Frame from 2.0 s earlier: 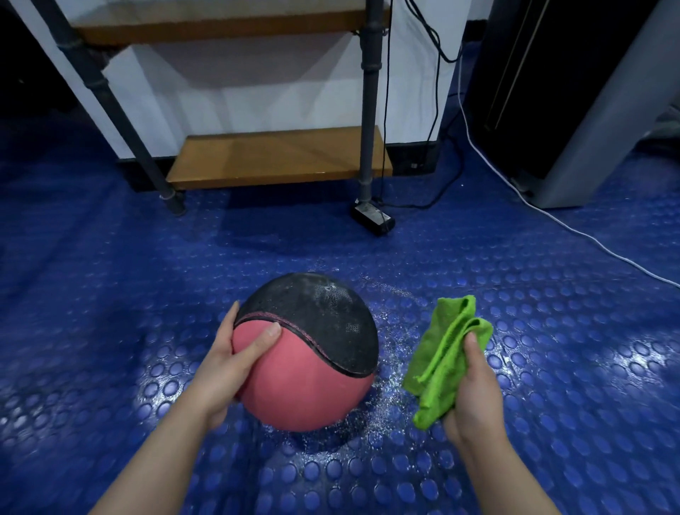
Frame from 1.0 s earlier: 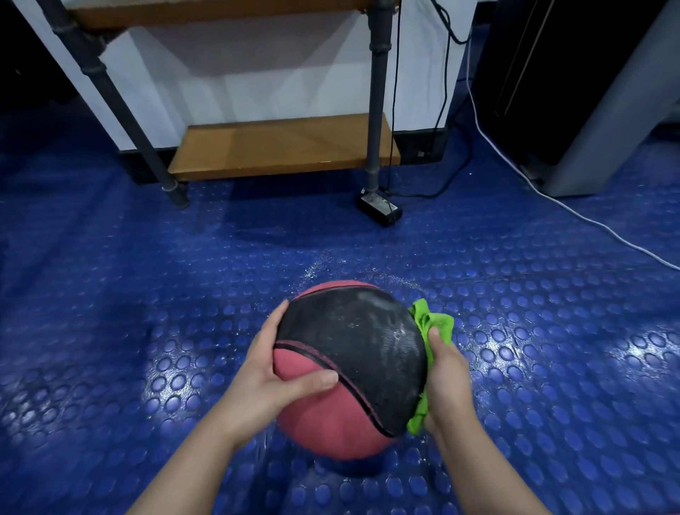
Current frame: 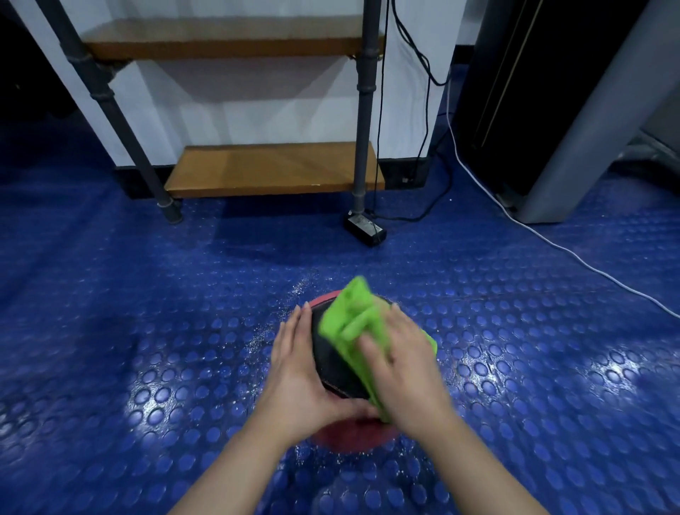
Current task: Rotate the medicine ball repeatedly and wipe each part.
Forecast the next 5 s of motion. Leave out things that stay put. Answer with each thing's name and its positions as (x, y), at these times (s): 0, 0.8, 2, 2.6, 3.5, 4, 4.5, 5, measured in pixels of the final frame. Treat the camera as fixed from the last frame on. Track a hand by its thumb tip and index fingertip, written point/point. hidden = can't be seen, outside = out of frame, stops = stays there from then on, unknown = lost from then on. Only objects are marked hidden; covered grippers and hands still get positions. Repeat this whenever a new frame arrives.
pink and black medicine ball: (351, 372) (354, 365) (363, 359) (366, 361) (365, 364) (368, 362) (358, 362) (356, 354)
green cloth: (359, 329) (359, 331) (418, 307) (343, 307) (378, 282) (358, 299) (360, 326) (404, 324)
left hand: (379, 416)/(307, 297) (381, 384)/(314, 292) (394, 390)/(311, 303) (372, 358)/(328, 316) (410, 396)/(325, 305) (399, 384)/(324, 300) (384, 393)/(312, 303) (373, 381)/(307, 296)
right hand: (359, 335)/(349, 318) (352, 347)/(356, 307) (409, 286)/(410, 304) (329, 314)/(339, 283) (371, 270)/(380, 281) (365, 301)/(359, 283) (372, 338)/(353, 313) (409, 313)/(402, 309)

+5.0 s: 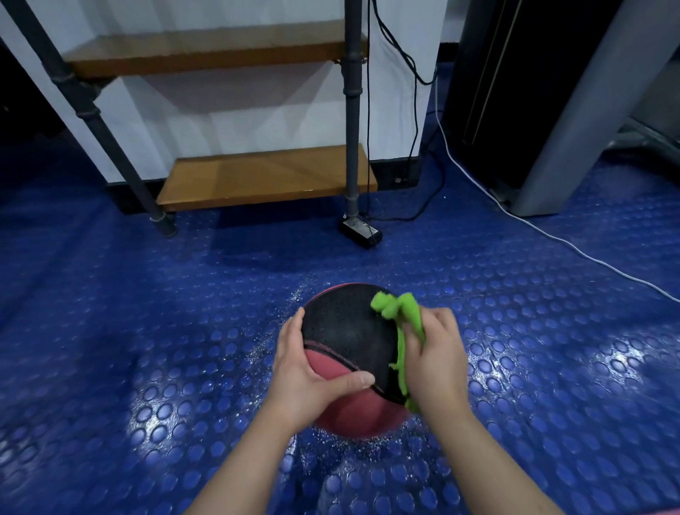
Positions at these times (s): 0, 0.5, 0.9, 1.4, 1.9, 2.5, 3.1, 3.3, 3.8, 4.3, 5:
pink and black medicine ball: (356, 360) (356, 362) (342, 374) (337, 383) (338, 377) (329, 383) (327, 384) (324, 374) (321, 361) (330, 352) (296, 368)
green cloth: (403, 326) (381, 298) (322, 324) (382, 313) (361, 293) (352, 351) (333, 294) (303, 315) (359, 362) (349, 342) (389, 381)
left hand: (375, 387)/(304, 304) (371, 392)/(305, 310) (367, 408)/(287, 294) (362, 439)/(290, 312) (366, 422)/(294, 305) (351, 433)/(288, 312) (333, 439)/(277, 316) (327, 413)/(284, 308) (321, 363)/(278, 288) (312, 296)/(288, 280) (246, 335)/(240, 317)
right hand: (408, 315)/(400, 312) (377, 292)/(380, 300) (334, 346)/(318, 316) (378, 299)/(378, 312) (354, 286)/(362, 297) (357, 365)/(343, 335) (332, 292)/(345, 305) (307, 309)/(310, 311) (367, 374)/(356, 346) (358, 368)/(356, 322) (396, 357)/(387, 356)

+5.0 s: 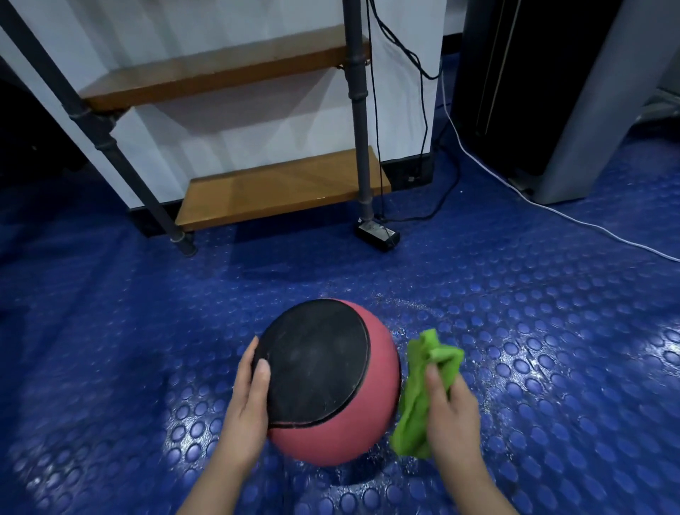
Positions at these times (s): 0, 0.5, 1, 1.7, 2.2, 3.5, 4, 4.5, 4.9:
pink and black medicine ball: (324, 382) (301, 415) (380, 378) (375, 368) (372, 365) (366, 366) (362, 377) (362, 371) (364, 370)
green cloth: (422, 390) (379, 367) (450, 329) (445, 328) (453, 369) (477, 332) (421, 319) (377, 322) (380, 313)
left hand: (271, 352)/(264, 333) (246, 357)/(280, 374) (314, 329)/(342, 337) (307, 328)/(310, 337) (354, 335)/(320, 315) (360, 311)/(344, 295) (336, 312)/(337, 296) (338, 313)/(338, 291) (343, 312)/(344, 293)
right hand: (427, 364)/(417, 363) (376, 341)/(356, 355) (452, 307)/(430, 320) (445, 301)/(434, 330) (456, 334)/(440, 356) (524, 283)/(473, 286) (467, 239)/(439, 265) (376, 300)/(380, 302) (357, 323)/(384, 294)

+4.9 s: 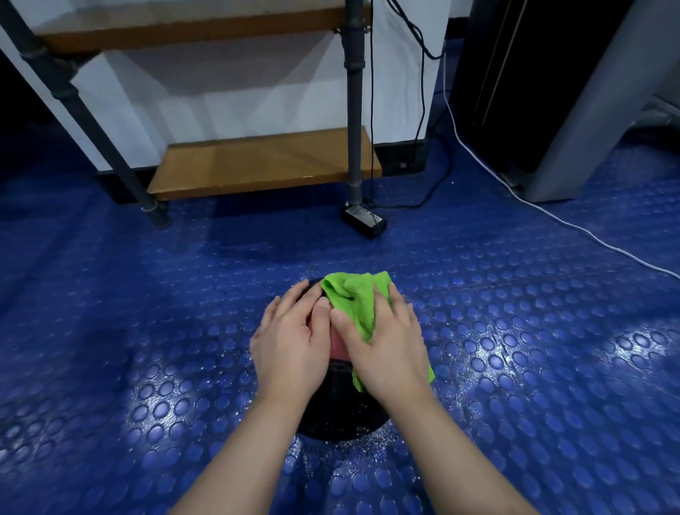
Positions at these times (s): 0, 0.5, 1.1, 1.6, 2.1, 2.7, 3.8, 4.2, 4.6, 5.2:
green cloth: (359, 303) (390, 296) (388, 300) (424, 323) (407, 304) (379, 296) (437, 340) (391, 322) (397, 315) (398, 301)
left hand: (320, 299)/(323, 278) (322, 303)/(326, 280) (315, 297)/(322, 278) (315, 287)/(324, 273) (335, 313)/(338, 287) (324, 286)/(321, 269) (352, 314)/(340, 284) (360, 304)/(344, 282) stops
right hand: (334, 311)/(365, 283) (387, 284)/(384, 306) (387, 296)/(384, 312) (421, 323)/(415, 334) (395, 293)/(392, 314) (373, 307)/(368, 282) (455, 307)/(423, 307) (400, 319)/(393, 310) (410, 300)/(405, 305) (403, 296)/(398, 299)

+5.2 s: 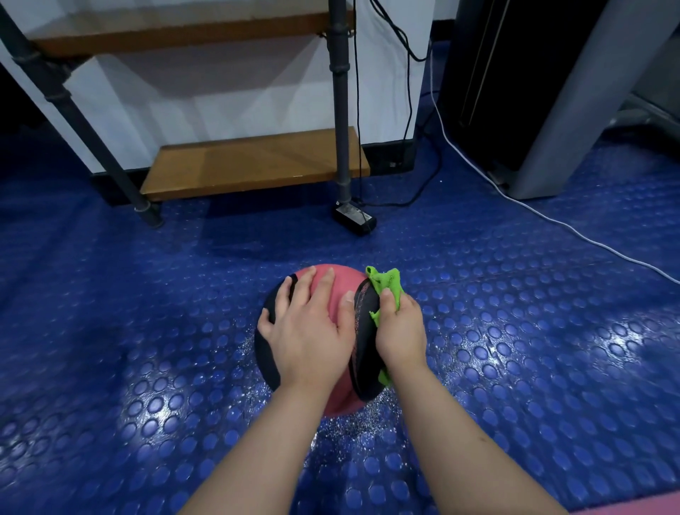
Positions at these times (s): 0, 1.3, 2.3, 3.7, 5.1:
green cloth: (385, 294) (394, 371) (395, 320) (402, 338) (440, 342)
left hand: (346, 294)/(330, 272) (333, 299)/(321, 276) (334, 318)/(327, 289) (327, 302)/(285, 278) (304, 314)/(273, 303)
right hand: (388, 289)/(385, 293) (395, 342)/(381, 355) (389, 300)/(378, 313) (407, 330)/(394, 356) (445, 320)/(431, 322)

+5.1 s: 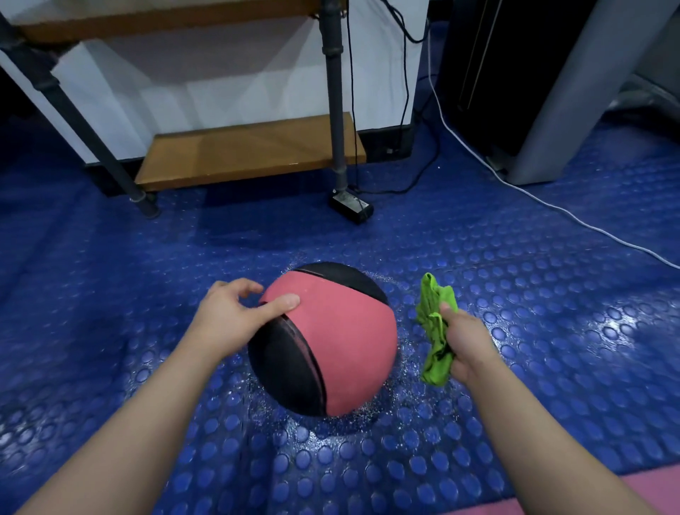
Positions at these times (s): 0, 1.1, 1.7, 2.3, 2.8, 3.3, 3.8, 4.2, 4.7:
pink and black medicine ball: (323, 339) (316, 339) (324, 338) (321, 339) (322, 350) (323, 358) (322, 353) (315, 351) (326, 350)
green cloth: (436, 327) (417, 347) (393, 352) (360, 271) (388, 309) (390, 289) (333, 271) (331, 275) (392, 306)
left hand: (299, 301)/(270, 290) (296, 277)/(300, 259) (333, 281)/(311, 261) (328, 284)/(306, 264) (335, 311)/(308, 281) (339, 370)/(265, 286) (356, 370)/(279, 284) (346, 371)/(282, 281) (323, 389)/(285, 274)
right hand: (440, 306)/(427, 307) (423, 324)/(413, 334) (396, 310)/(382, 309) (362, 271)/(352, 278) (383, 285)/(377, 299) (395, 252)/(379, 262) (332, 262)/(340, 277) (321, 278)/(332, 264) (368, 277)/(365, 289)

